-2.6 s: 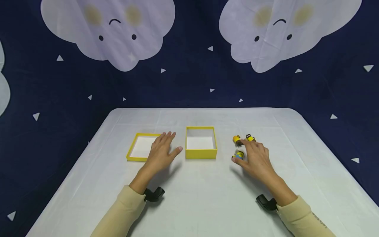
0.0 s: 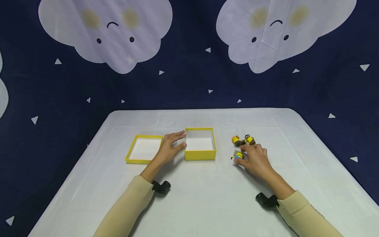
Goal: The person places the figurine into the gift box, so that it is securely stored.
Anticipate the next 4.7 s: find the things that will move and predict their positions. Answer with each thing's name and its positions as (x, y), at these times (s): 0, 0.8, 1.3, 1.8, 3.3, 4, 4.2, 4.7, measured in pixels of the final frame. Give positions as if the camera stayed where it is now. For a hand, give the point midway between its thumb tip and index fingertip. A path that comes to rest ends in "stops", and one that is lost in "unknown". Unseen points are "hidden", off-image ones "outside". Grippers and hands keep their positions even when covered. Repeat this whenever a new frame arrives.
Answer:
minion figurine in blue overalls: (238, 156) (239, 156) (239, 156) (235, 152) (213, 140) (204, 139) (202, 139) (198, 141)
right hand: (239, 154) (238, 156) (238, 155) (235, 151) (213, 139) (203, 139) (201, 138) (197, 139)

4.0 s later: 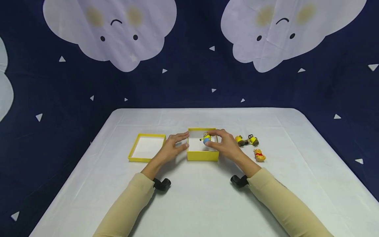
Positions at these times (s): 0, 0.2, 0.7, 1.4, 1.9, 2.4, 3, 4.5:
minion figurine in blue overalls: (207, 139) (205, 138) (201, 141) (196, 144) (195, 145) (195, 146) stops
right hand: (206, 138) (204, 137) (200, 139) (195, 144) (195, 145) stops

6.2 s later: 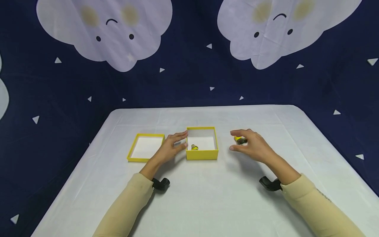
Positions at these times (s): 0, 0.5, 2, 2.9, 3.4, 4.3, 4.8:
Winnie the Pooh figurine: hidden hidden (258, 153) (257, 153) (255, 151) (238, 145) (228, 141)
right hand: (230, 140) (245, 143) (259, 153) (258, 152) (256, 150) (240, 144) (229, 140)

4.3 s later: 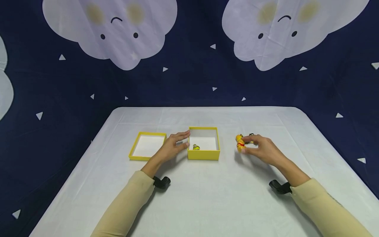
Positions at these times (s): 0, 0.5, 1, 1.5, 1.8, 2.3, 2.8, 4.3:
Winnie the Pooh figurine: (240, 145) (230, 141) (221, 139) (214, 139) (212, 141) (209, 143) (207, 144) (210, 147)
right hand: (242, 145) (231, 141) (221, 138) (214, 138) (212, 140) (209, 143) (208, 144) (210, 148)

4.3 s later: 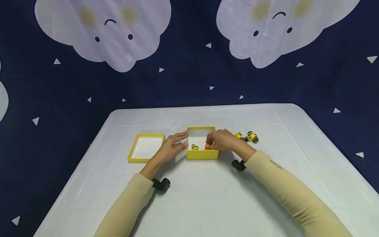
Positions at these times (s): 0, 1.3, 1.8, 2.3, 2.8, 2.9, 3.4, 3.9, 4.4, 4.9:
right hand: (208, 148) (207, 144) (213, 131) (225, 126) (235, 128) (236, 128) (241, 133) (241, 135) (237, 136) (235, 137)

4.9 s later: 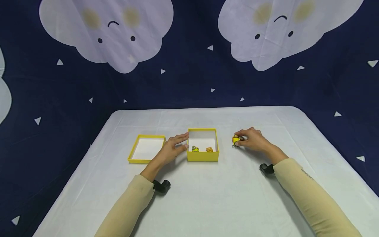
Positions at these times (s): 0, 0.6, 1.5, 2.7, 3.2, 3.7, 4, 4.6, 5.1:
yellow and brown minion figurine with orange top: (236, 140) (237, 139) (228, 134) (203, 133) (198, 135) (196, 138) (195, 139) stops
right hand: (236, 139) (237, 137) (228, 133) (201, 132) (197, 133) (196, 137) (195, 138) (194, 140) (194, 141)

